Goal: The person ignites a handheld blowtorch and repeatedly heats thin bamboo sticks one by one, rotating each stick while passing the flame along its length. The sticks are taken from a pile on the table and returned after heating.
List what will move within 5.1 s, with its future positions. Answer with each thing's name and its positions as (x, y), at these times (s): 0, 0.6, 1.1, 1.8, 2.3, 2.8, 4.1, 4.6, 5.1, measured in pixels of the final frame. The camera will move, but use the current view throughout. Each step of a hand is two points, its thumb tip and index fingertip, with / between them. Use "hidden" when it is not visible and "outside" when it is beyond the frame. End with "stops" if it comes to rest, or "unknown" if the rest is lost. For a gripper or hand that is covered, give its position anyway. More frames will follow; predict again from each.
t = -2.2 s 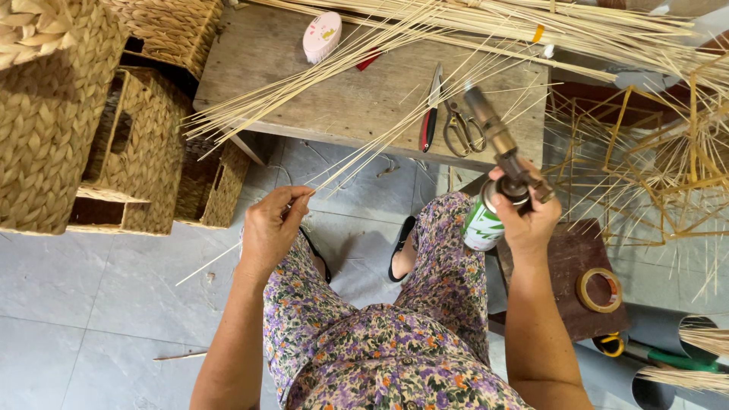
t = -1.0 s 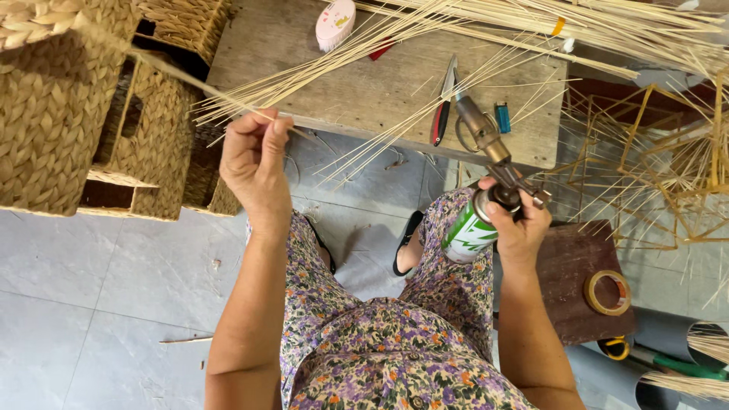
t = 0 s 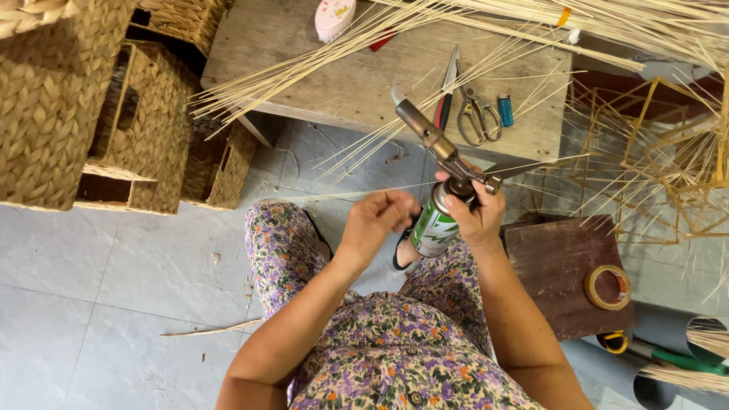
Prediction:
blowtorch on green and white gas canister: (453, 191) (460, 188) (482, 200) (471, 202) (525, 185) (472, 210) (520, 186) (515, 188) (511, 187)
thin bamboo stick: (404, 188) (427, 183) (372, 137) (377, 138) (377, 148) (372, 144) (394, 103) (432, 98) hidden
left hand: (407, 199)/(411, 199) (389, 196)/(390, 191) (331, 162)/(330, 158) (338, 167)/(338, 161) (335, 177)/(335, 171) (332, 175)/(331, 169) (384, 117)/(387, 107) (430, 109)/(432, 92) (308, 69)/(308, 63)
right hand: (450, 195)/(455, 160) (456, 189)/(460, 158) (482, 205)/(491, 165) (465, 205)/(471, 174) (527, 180)/(532, 155) (463, 217)/(461, 189) (511, 182)/(530, 160) (507, 187)/(519, 167) (504, 187)/(518, 168)

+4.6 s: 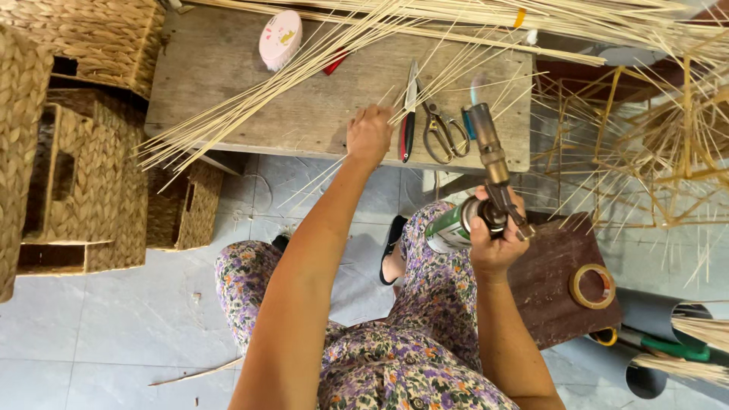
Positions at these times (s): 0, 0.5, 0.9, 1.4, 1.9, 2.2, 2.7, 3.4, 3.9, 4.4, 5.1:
blowtorch on green and white gas canister: (484, 215) (480, 216) (478, 213) (472, 214) (472, 210) (471, 210) (478, 208) (438, 236) (496, 194) (516, 191) (494, 203)
thin bamboo sticks: hidden hidden hidden (280, 65) (275, 72) (265, 82) (301, 151) (320, 181) (323, 188) (320, 181) (319, 177)
left hand: (393, 126)/(393, 108) (260, 97)/(259, 92) (259, 90)/(255, 91) (257, 83)/(253, 84) (251, 84)/(250, 80) (248, 101)/(248, 93) (266, 193)/(268, 184) (279, 229)/(284, 221) (277, 240)/(281, 232) (270, 241)/(273, 233) (272, 232)/(276, 225)
right hand: (476, 215)/(486, 192) (473, 217)/(485, 194) (471, 216)/(483, 193) (465, 214)/(477, 190) (464, 210)/(482, 183) (463, 209)/(481, 181) (468, 208)/(486, 178) (421, 246)/(417, 219) (492, 191)/(496, 170) (517, 190)/(521, 167) (489, 203)/(490, 181)

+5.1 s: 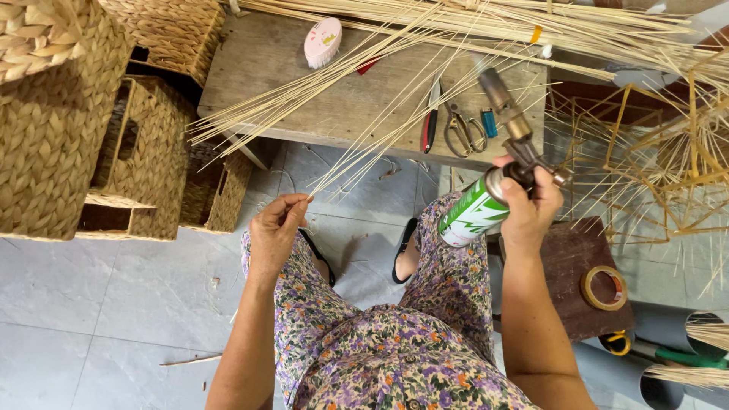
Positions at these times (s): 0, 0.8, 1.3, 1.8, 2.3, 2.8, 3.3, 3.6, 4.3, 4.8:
blowtorch on green and white gas canister: (509, 182) (482, 197) (455, 211) (481, 198) (457, 206) (440, 200) (443, 198) (448, 197) (443, 230) (495, 178)
thin bamboo sticks: (351, 156) (352, 153) (352, 151) (294, 98) (214, 166) (273, 186) (402, 193) (404, 201) (357, 161) (365, 178)
left hand: (305, 202)/(308, 197) (313, 193)/(319, 185) (326, 188)/(330, 181) (292, 149)/(292, 138) (327, 162)/(322, 162) (379, 193)/(380, 187) (369, 214)/(367, 191) (374, 224)/(380, 217) (333, 194)/(340, 191) (331, 215)/(338, 208)
right hand: (505, 180)/(506, 163) (478, 200)/(482, 173) (448, 216)/(448, 191) (487, 197)/(487, 174) (461, 204)/(457, 176) (439, 199)/(436, 181) (442, 194)/(439, 179) (448, 192)/(446, 176) (438, 236)/(433, 210) (498, 175)/(497, 155)

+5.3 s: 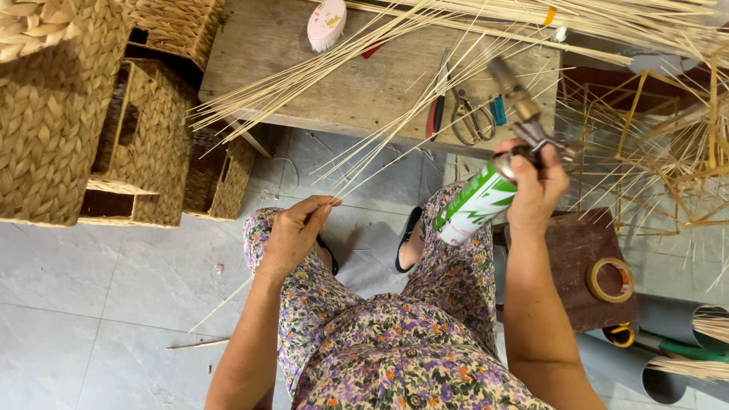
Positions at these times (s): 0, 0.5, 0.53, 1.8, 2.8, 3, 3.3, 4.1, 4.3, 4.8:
blowtorch on green and white gas canister: (514, 164) (465, 212) (461, 214) (510, 169) (516, 179) (515, 184) (515, 189) (522, 187) (516, 187) (528, 186)
thin bamboo sticks: (367, 173) (354, 156) (353, 156) (356, 163) (355, 149) (365, 134) (395, 110) (406, 116) (406, 115) (417, 104)
left hand: (329, 208)/(336, 200) (321, 194)/(329, 186) (322, 194)/(329, 186) (323, 204)/(327, 194) (321, 185)/(325, 172) (339, 157)/(343, 146) (381, 123)/(392, 109) (394, 127)/(383, 109) (417, 140)/(403, 116) (405, 126)/(407, 107)
right hand: (517, 159)/(521, 137) (461, 215)/(456, 195) (460, 216)/(454, 196) (511, 165)/(514, 145) (515, 175)/(521, 158) (513, 180)/(521, 162) (513, 187)/(523, 167) (522, 186)/(528, 172) (515, 185)/(520, 170) (529, 186)/(535, 171)

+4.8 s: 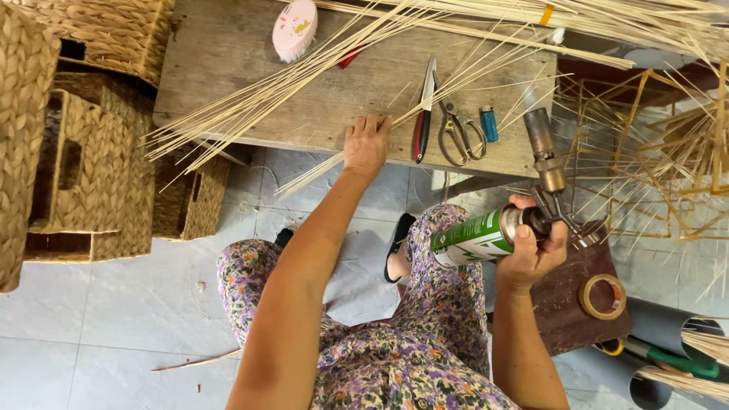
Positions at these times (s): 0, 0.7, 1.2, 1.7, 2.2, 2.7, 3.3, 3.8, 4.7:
blowtorch on green and white gas canister: (524, 224) (511, 220) (509, 218) (510, 214) (500, 216) (432, 250) (510, 205) (532, 190) (467, 242)
pair of thin bamboo sticks: hidden (305, 78) (297, 72) (286, 90) (307, 135) (320, 150) (344, 171) (343, 175) (336, 170)
left hand: (389, 136)/(391, 116) (281, 104)/(274, 98) (278, 94)/(279, 91) (265, 119)/(266, 113) (269, 209)/(269, 201) (276, 236)/(276, 226) (283, 252)/(282, 241) (279, 257)/(279, 245) (285, 240)/(288, 232)
right hand: (525, 226)/(532, 206) (513, 224)/(518, 205) (510, 220)/(517, 199) (509, 215)/(516, 193) (496, 219)/(508, 186) (427, 257)/(424, 223) (511, 201)/(513, 177) (532, 191)/(535, 171) (466, 245)/(464, 210)

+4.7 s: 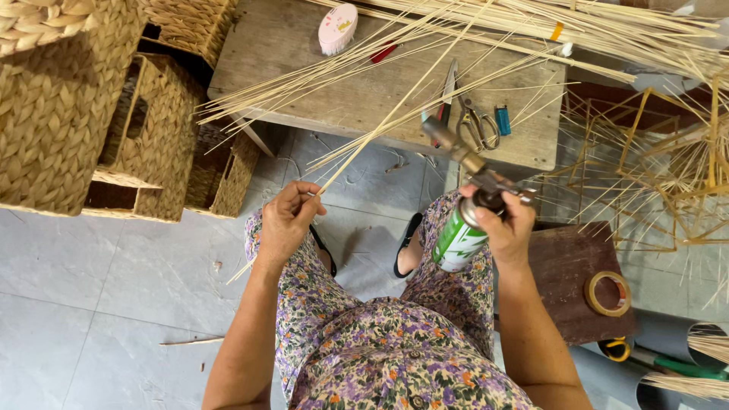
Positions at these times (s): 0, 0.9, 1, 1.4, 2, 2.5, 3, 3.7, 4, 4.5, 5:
blowtorch on green and white gas canister: (480, 206) (455, 222) (457, 218) (481, 205) (511, 186) (481, 198) (450, 198) (461, 195) (475, 200) (469, 211) (494, 200)
pair of thin bamboo sticks: (367, 140) (371, 145) (371, 144) (373, 144) (356, 139) (208, 153) (271, 189) (393, 198) (357, 159) (364, 157) (368, 159)
left hand: (316, 198)/(319, 192) (327, 194)/(326, 190) (326, 195)/(327, 191) (325, 196)/(326, 193) (317, 198)/(322, 193) (320, 166)/(320, 161) (401, 193)/(403, 185) (365, 210)/(368, 201) (334, 193)/(334, 187) (334, 191)/(334, 188) (331, 197)/(332, 192)
right hand: (478, 208)/(478, 179) (450, 232)/(448, 199) (451, 225)/(449, 195) (478, 205)/(478, 177) (512, 183)/(514, 164) (488, 195)/(487, 168) (449, 194)/(447, 177) (461, 190)/(461, 171) (477, 201)/(474, 175) (467, 210)/(465, 183) (495, 195)/(492, 178)

